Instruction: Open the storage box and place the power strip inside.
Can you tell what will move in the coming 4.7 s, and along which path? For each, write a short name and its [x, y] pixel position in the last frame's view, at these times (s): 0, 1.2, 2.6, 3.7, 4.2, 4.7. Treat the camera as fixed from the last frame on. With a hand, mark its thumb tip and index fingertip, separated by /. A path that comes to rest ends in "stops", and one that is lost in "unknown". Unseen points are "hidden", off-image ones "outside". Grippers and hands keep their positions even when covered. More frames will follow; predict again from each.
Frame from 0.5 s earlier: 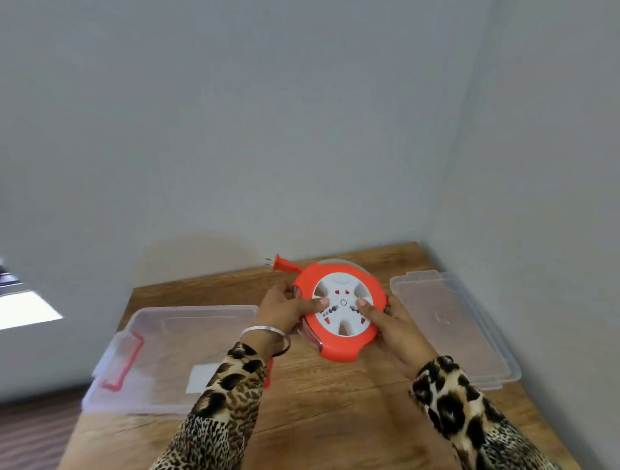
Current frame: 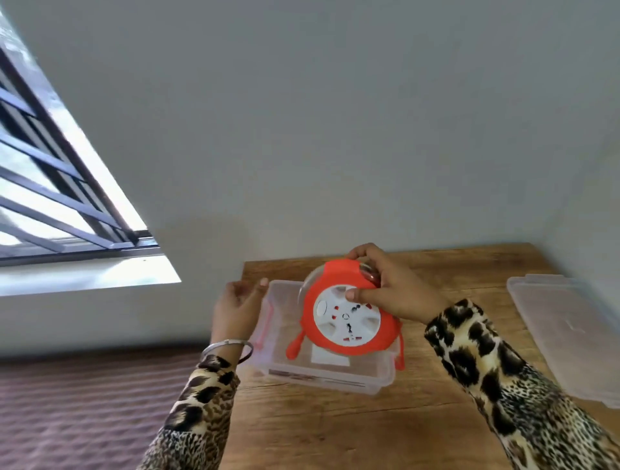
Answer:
red and white round power strip reel: [349, 310] [329, 331] [338, 335] [338, 335] [332, 315] [331, 276]
clear plastic storage box with red handles: [325, 341] [323, 335] [323, 335] [329, 339] [323, 318] [322, 282]
clear plastic box lid: [573, 335] [573, 335] [354, 292] [339, 325] [330, 309] [327, 274]
left hand: [264, 280]/[252, 287] [376, 304]/[375, 276] [282, 246]/[283, 269] [267, 306]/[266, 332] [263, 294]/[254, 296] [269, 261]/[265, 263]
right hand: [346, 295]/[348, 259] [432, 302]/[427, 289] [424, 234]/[420, 232] [389, 300]/[395, 291] [376, 284]/[385, 290] [375, 249]/[379, 247]

